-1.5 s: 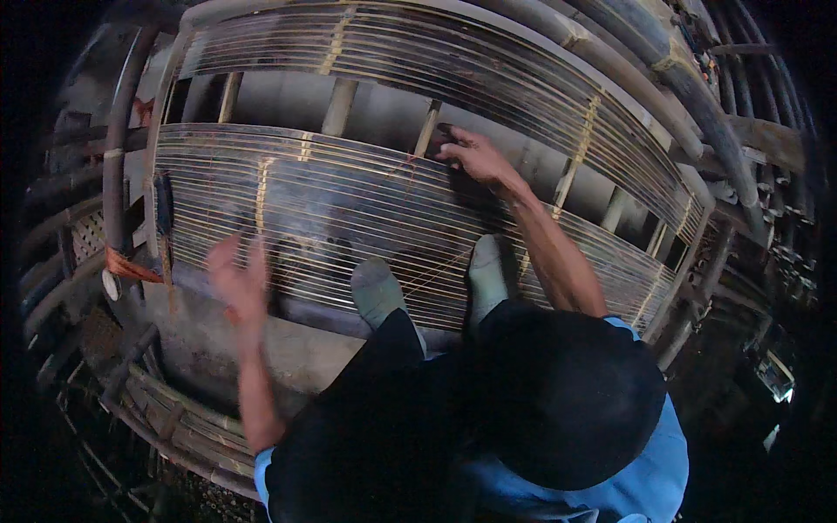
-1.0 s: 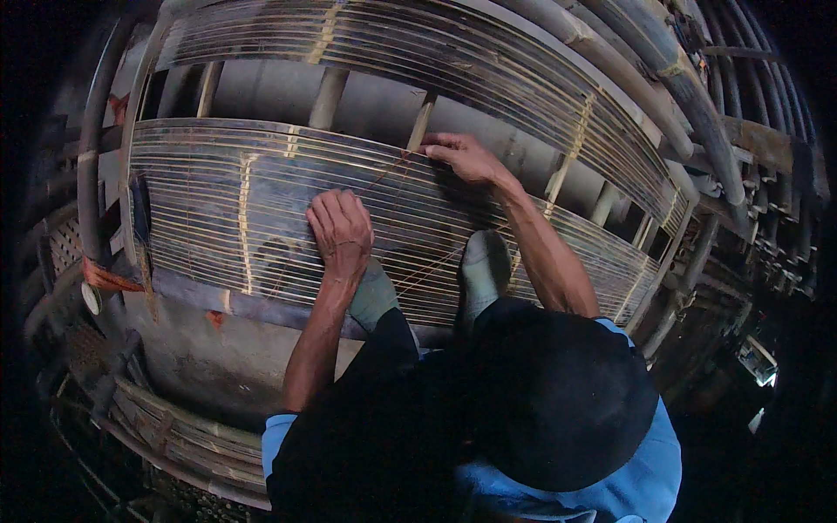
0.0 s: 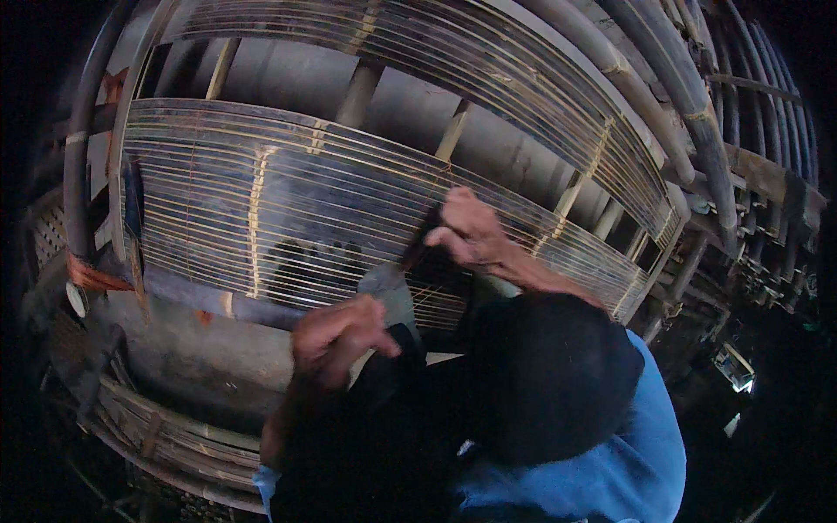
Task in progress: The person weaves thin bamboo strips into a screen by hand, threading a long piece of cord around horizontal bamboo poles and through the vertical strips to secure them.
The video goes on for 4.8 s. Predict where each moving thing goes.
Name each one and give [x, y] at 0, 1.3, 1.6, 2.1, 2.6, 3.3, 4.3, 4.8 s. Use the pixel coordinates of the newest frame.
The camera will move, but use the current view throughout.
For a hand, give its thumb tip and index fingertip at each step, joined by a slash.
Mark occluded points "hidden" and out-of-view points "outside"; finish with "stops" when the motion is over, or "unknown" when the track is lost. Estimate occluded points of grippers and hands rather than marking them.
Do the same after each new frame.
thin reddish cord: [425, 235] [451, 259] [373, 276] [242, 288] stops
thin reddish cord: [191, 163] [191, 163] [191, 163] hidden hidden [192, 117] [81, 171] [42, 200]
left hand: [369, 322]/[377, 352] [364, 392]/[368, 401] [274, 381]/[297, 402] [224, 309]/[213, 297] [174, 146]/[160, 130] [200, 89]/[198, 91] unknown
right hand: [416, 246]/[447, 236] [439, 262]/[454, 250] [363, 265]/[381, 254] [409, 303]/[391, 281] [470, 214]/[461, 192] [487, 116]/[486, 98] [280, 99]/[297, 94] [250, 89]/[263, 80]

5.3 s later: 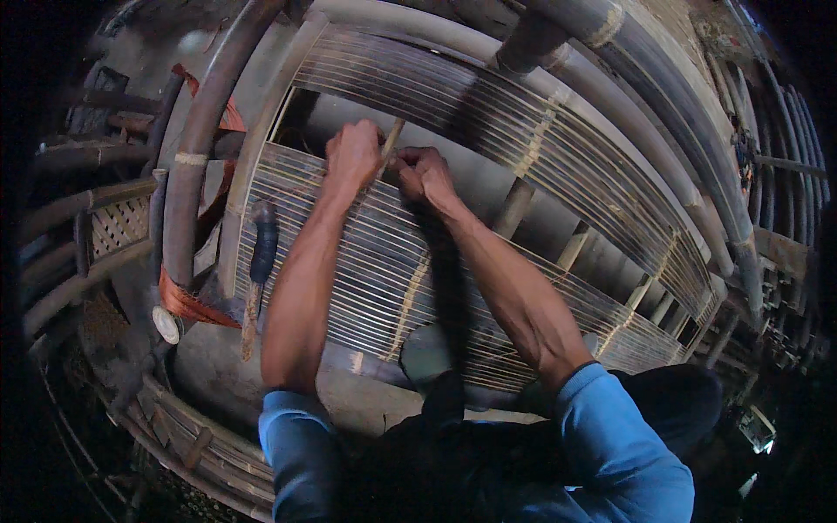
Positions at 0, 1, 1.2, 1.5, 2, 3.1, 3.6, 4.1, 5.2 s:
thin reddish cord: [382, 163] [283, 283] [292, 281] [348, 230] [350, 210] [279, 222] [260, 205] [396, 157] [272, 245]
long thin bamboo strip: hidden hidden hidden hidden hidden [481, 169] [468, 197] [464, 188] [462, 189]
left hand: [378, 146]/[371, 140] [182, 420]/[186, 429] [204, 437]/[199, 440] [324, 231]/[305, 219] [342, 216]/[332, 218] [193, 236]/[209, 257] [160, 209]/[175, 218] [381, 135]/[380, 133] [159, 324]/[163, 339]
right hand: [396, 163]/[396, 159] [415, 185]/[416, 175] [419, 184]/[417, 183] [412, 190]/[413, 191] [411, 188]/[420, 193] [494, 188]/[476, 162] [464, 190]/[464, 194] [410, 150]/[415, 131] [429, 160]/[431, 146]

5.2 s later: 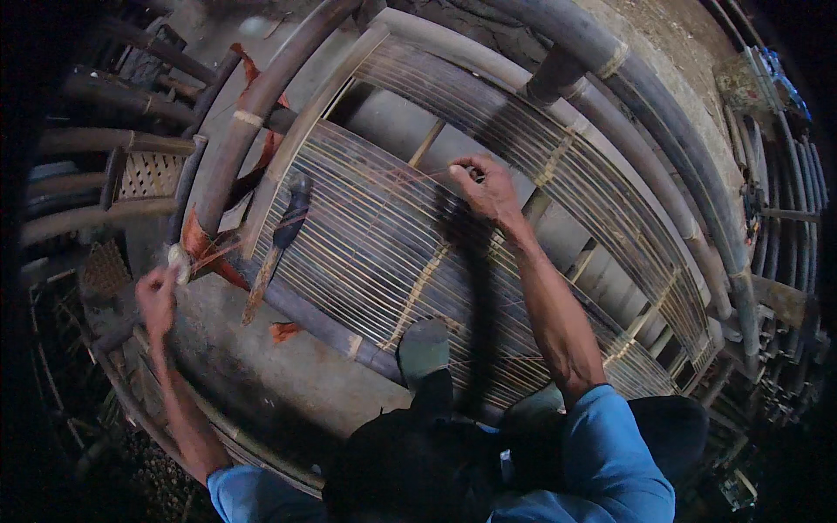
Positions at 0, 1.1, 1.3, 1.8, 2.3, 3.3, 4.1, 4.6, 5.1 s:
thin reddish cord: [504, 350] [504, 350] [504, 350] [504, 350] [578, 317] [509, 286] [596, 319] [585, 318] [582, 317]
thin reddish cord: [301, 216] [382, 196] [385, 186] [387, 217] stops
long thin bamboo strip: [477, 199] [467, 204] [465, 203] [504, 229] [557, 277] stops
left hand: [173, 267]/[171, 283] [356, 204]/[359, 218] [336, 189]/[354, 212] [322, 194]/[300, 204] [528, 299]/[532, 287] [352, 139]/[368, 156] [528, 300]/[534, 280] [511, 292]/[512, 288] [506, 291]/[507, 287]
right hand: [452, 168]/[456, 158] [438, 187]/[443, 191] [439, 185]/[443, 188] [516, 230]/[516, 220] [592, 303]/[588, 302] [581, 289]/[578, 279] [548, 283]/[552, 277] [579, 288]/[578, 288] [576, 287]/[575, 290]

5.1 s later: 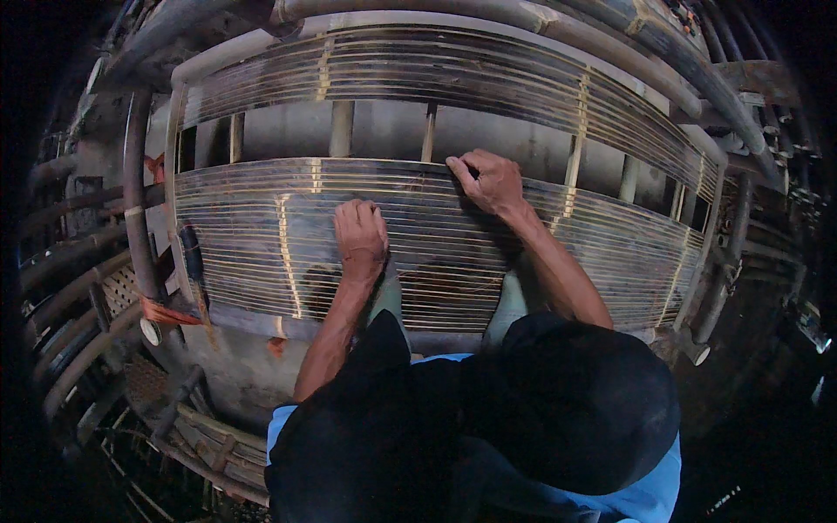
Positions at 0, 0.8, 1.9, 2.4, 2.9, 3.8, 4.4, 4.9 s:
thin reddish cord: [392, 194] [398, 192] [276, 186] [414, 165] [430, 160] [392, 189] [391, 194] [384, 208]
long thin bamboo strip: [426, 165] [429, 163] [411, 175] [426, 178] stops
left hand: [376, 210]/[371, 205] [378, 216]/[372, 206] [118, 204]/[130, 181] [418, 147]/[414, 138] [419, 170]/[420, 135] [360, 207]/[343, 190] [358, 203]/[366, 226] [308, 209]/[321, 241]
right hand: [452, 163]/[462, 167] [452, 163]/[467, 171] [435, 153]/[440, 148] [430, 153]/[431, 148] [449, 151]/[447, 154] [457, 171]/[459, 172] [453, 171]/[433, 161] [418, 191]/[417, 168]

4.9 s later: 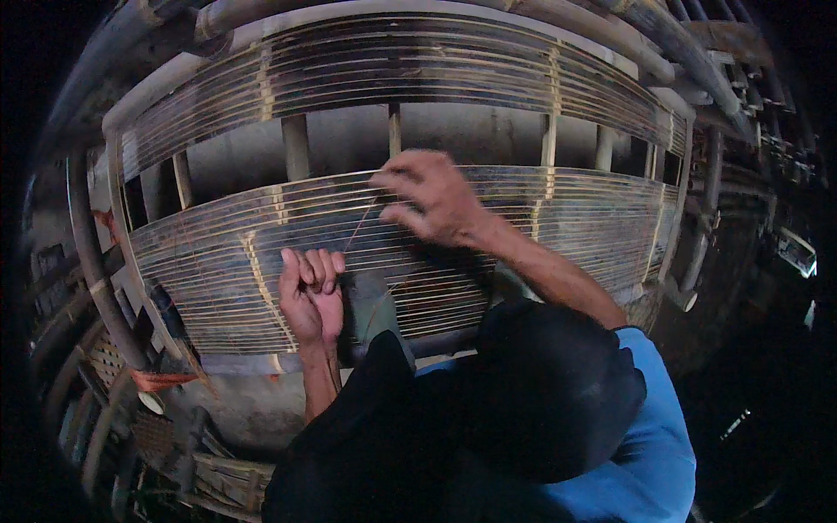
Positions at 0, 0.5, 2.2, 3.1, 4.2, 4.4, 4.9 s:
thin reddish cord: [360, 225] [361, 243] hidden [501, 195] stops
thin reddish cord: hidden hidden [520, 149] [578, 158] [631, 297] [581, 263] [592, 197]
left hand: [279, 248]/[303, 281] [295, 268]/[319, 293] [512, 151]/[504, 150] [474, 152]/[459, 138] [412, 65]/[401, 87] [172, 95]/[192, 87] [364, 162]/[332, 144]
right hand: [393, 200]/[387, 176] [361, 260]/[376, 243] [534, 157]/[533, 155] [598, 173]/[588, 174] [719, 386]/[716, 373] [683, 421]/[683, 419] [604, 210]/[612, 200]

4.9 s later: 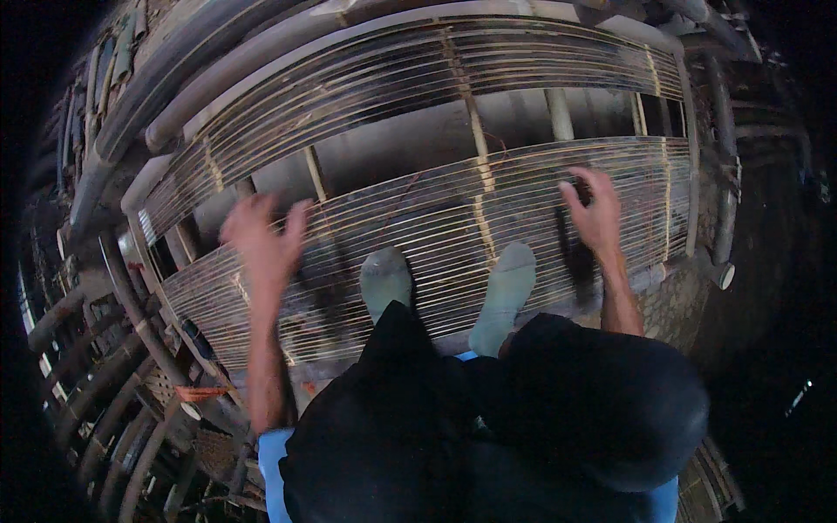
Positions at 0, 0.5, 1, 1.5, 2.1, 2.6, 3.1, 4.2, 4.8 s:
thin reddish cord: [549, 177] [496, 164] [497, 170] [488, 182] [477, 205] [469, 149] [524, 148] [430, 216] [358, 255]
left hand: [290, 212]/[264, 203] [343, 190]/[327, 197] [274, 200]/[272, 192] [171, 408]/[158, 410] [453, 140]/[433, 155] [470, 158]/[462, 170] [449, 146]/[456, 149] [313, 304]/[324, 310] [239, 422]/[247, 425]
right hand: [566, 187]/[575, 173] [513, 187]/[521, 180] [517, 192]/[518, 188] [522, 199]/[522, 195] [485, 250]/[485, 233] [471, 158]/[459, 149] [570, 144]/[575, 146] [510, 146]/[507, 150] [473, 132]/[478, 127]

